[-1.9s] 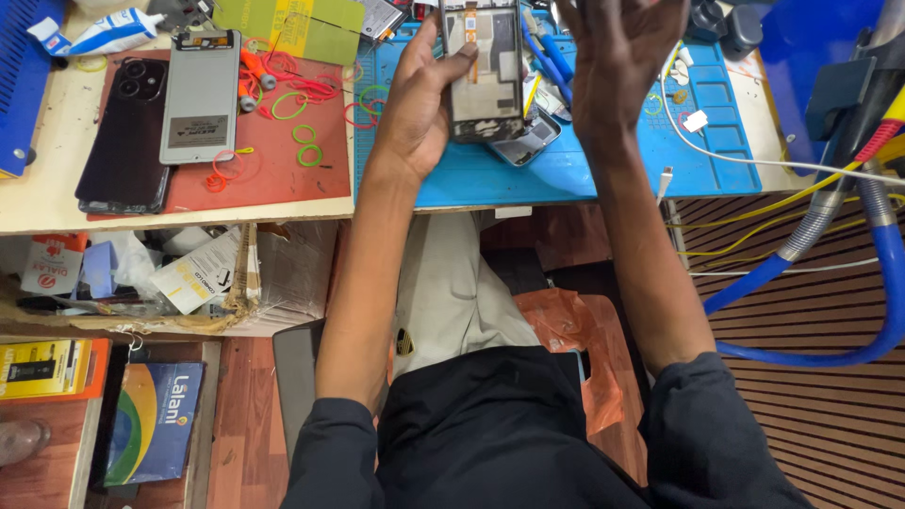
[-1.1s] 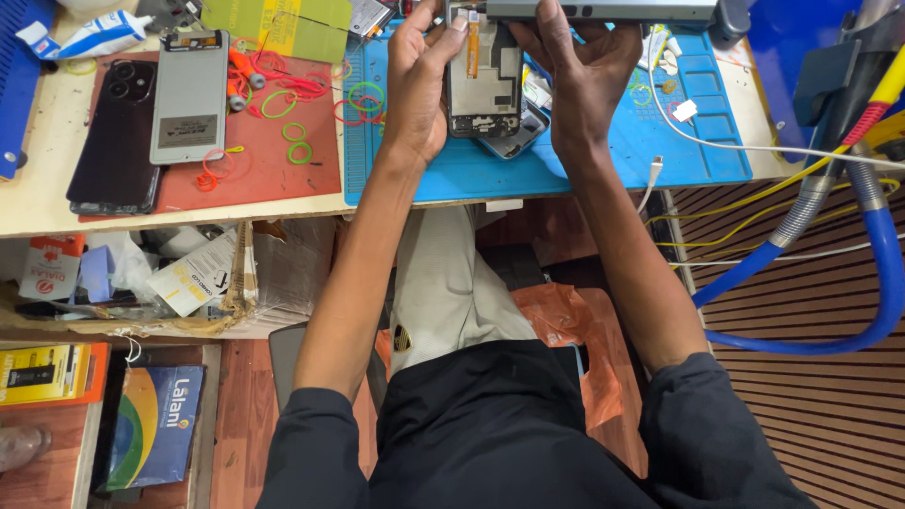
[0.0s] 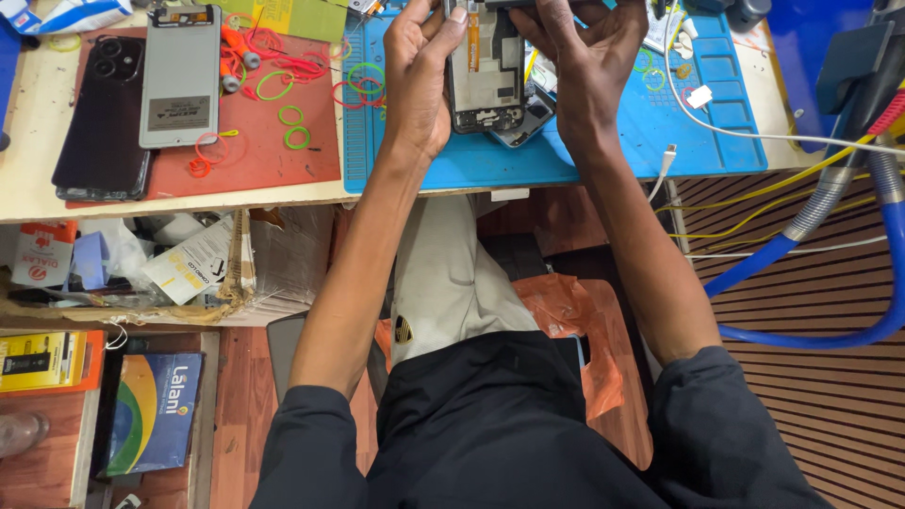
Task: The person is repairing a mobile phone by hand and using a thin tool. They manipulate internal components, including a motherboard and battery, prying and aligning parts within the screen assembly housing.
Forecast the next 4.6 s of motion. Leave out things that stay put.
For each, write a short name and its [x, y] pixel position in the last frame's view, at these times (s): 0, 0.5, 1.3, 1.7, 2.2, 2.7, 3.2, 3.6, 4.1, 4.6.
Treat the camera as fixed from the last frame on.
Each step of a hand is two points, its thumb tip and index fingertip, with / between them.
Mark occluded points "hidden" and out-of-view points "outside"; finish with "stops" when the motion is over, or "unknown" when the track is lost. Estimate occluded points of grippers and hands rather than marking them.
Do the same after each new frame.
opened phone frame with orange flex cable: [485, 41] [485, 44] [483, 47] [482, 48] [481, 50] [483, 42] [480, 34] [484, 24] [491, 17] [490, 16]
grey pen-shaped rotary tool: [552, 1] [537, 2] [534, 4] [564, 2] outside outside outside outside outside outside

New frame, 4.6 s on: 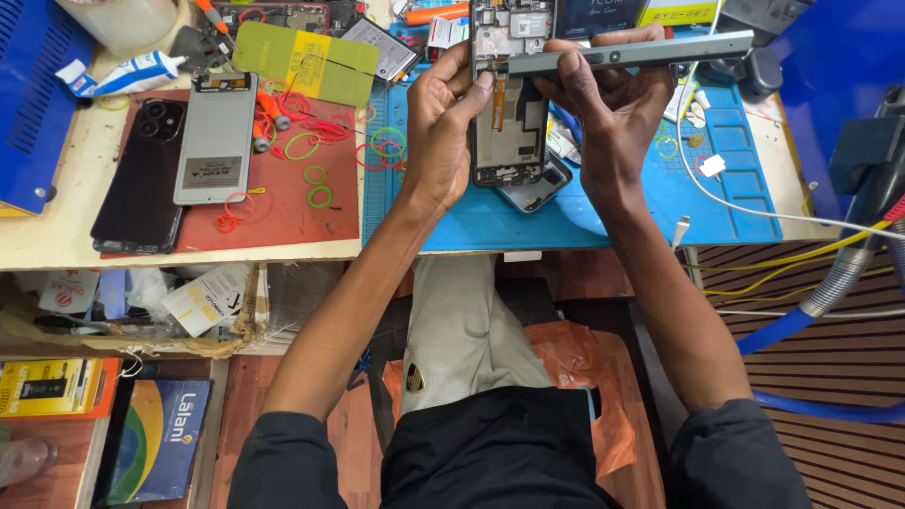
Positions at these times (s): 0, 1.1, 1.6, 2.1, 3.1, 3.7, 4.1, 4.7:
left hand: [492, 79]/[500, 42] [494, 79]/[501, 33] [491, 77]/[496, 37] [491, 75]/[499, 45] [480, 84]/[489, 50] [474, 89]/[489, 49] [479, 106]/[498, 49] [478, 94]/[486, 34]

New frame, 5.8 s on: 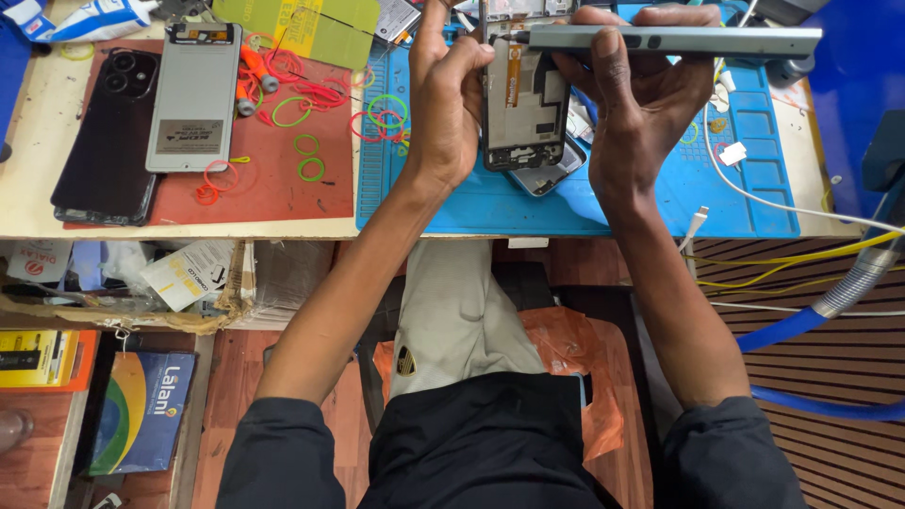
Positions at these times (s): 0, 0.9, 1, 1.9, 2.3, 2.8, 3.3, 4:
left hand: [484, 51]/outside [501, 41]/outside [502, 40]/outside [485, 48]/outside [500, 44]/outside [500, 43]/outside [500, 47]/outside [501, 52]/outside
right hand: [608, 38]/[653, 16] [606, 36]/[652, 19] [603, 37]/[647, 20] [616, 33]/[660, 13] [610, 38]/[656, 19] [601, 39]/[648, 24] [601, 36]/[639, 19] [602, 40]/[635, 24]

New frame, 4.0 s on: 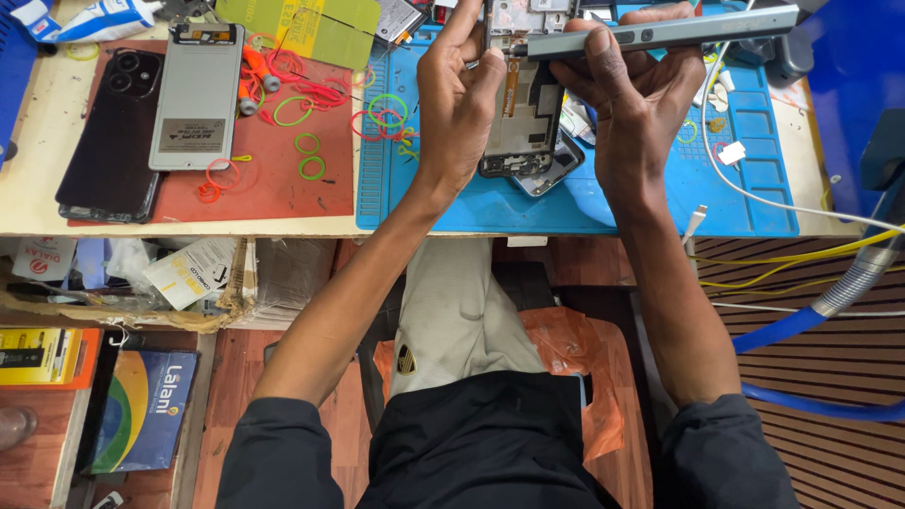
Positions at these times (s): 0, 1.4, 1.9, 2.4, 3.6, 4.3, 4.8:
opened phone frame with orange flex cable: [525, 79] [520, 61] [511, 47] [490, 25] [534, 90] stops
grey pen-shaped rotary tool: [658, 34] [691, 35] [681, 22] [678, 14] [702, 29] [691, 29] [689, 36]
left hand: [502, 50]/outside [484, 35]/outside [444, 15]/outside [351, 8]/outside [512, 43]/outside [520, 40]/outside [522, 43]/outside
right hand: [602, 38]/[635, 23] [640, 32]/[686, 1] [659, 22]/outside [640, 22]/[650, 15] [638, 24]/outside [625, 26]/outside [629, 29]/[663, 10]

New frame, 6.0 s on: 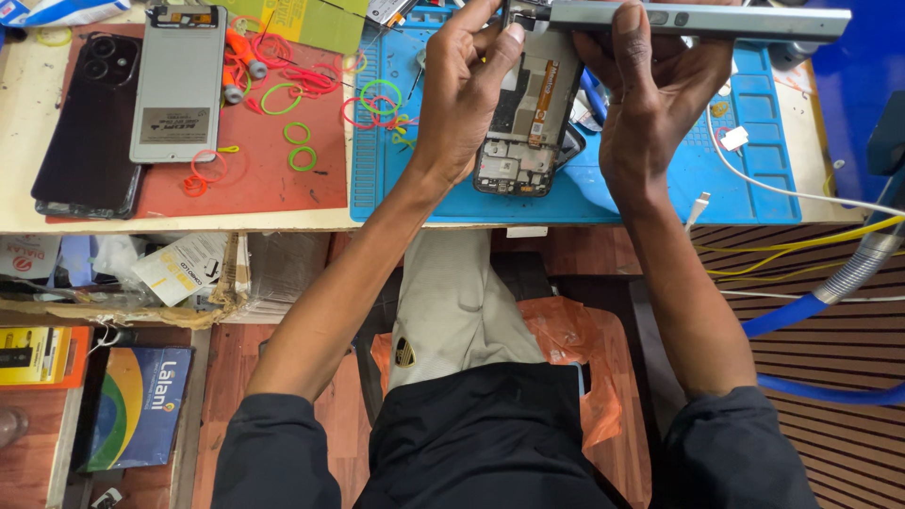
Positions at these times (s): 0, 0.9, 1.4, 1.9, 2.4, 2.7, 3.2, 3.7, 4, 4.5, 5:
opened phone frame with orange flex cable: [532, 91] [528, 94] [533, 90] [534, 92] [531, 95] [529, 93] [530, 92] [529, 92] [528, 92] [531, 86] [529, 61]
left hand: [521, 35]/outside [518, 38]/outside [524, 41]/outside [528, 44]/outside [524, 47]/outside [522, 46]/outside [523, 57]/outside [517, 72]/outside [514, 73]/outside [518, 67]/outside [490, 57]/outside
right hand: [631, 15]/outside [625, 17]/outside [631, 20]/[661, 7] [637, 25]/[665, 9] [629, 25]/[660, 12] [625, 25]/[658, 14] [629, 25]/[663, 11] [631, 27]/[664, 11] [625, 26]/[659, 15] [636, 28]/[665, 11] [663, 21]/[686, 10]

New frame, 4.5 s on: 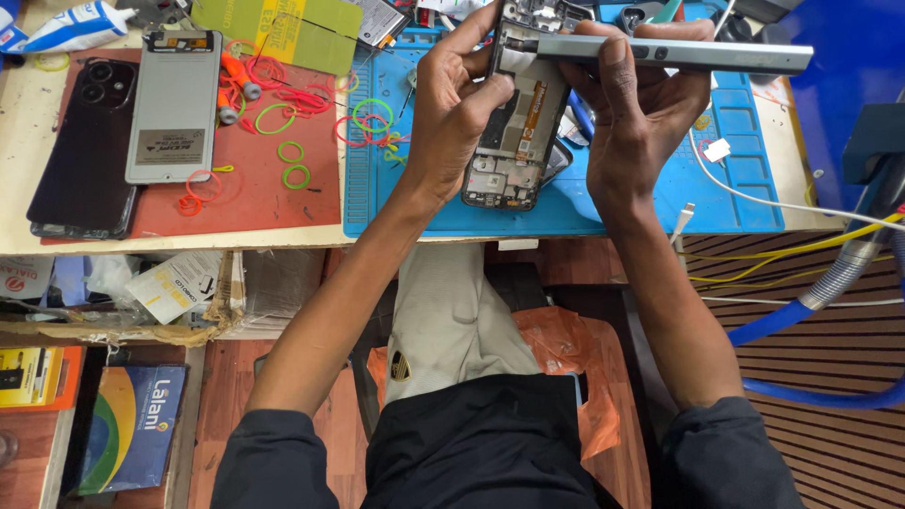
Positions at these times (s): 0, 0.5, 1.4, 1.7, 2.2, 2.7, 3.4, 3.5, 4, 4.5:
opened phone frame with orange flex cable: [519, 103] [517, 80] [520, 71] [517, 74] [511, 79] [513, 81] [513, 83] [514, 82] [514, 82] [516, 65]
left hand: [506, 86]/outside [479, 77]/[480, 3] [497, 60]/outside [500, 58]/outside [497, 61]/outside [499, 63]/outside [501, 64]/outside [501, 67]/outside [495, 85]/outside [485, 62]/outside
right hand: [617, 48]/[644, 32] [643, 42]/[664, 31] [611, 53]/[658, 45] [608, 47]/[648, 42] [600, 51]/[646, 41] [600, 49]/[641, 42] [599, 52]/[636, 47] [599, 51]/[636, 49] [602, 49]/[639, 47] [642, 49]/[687, 26]

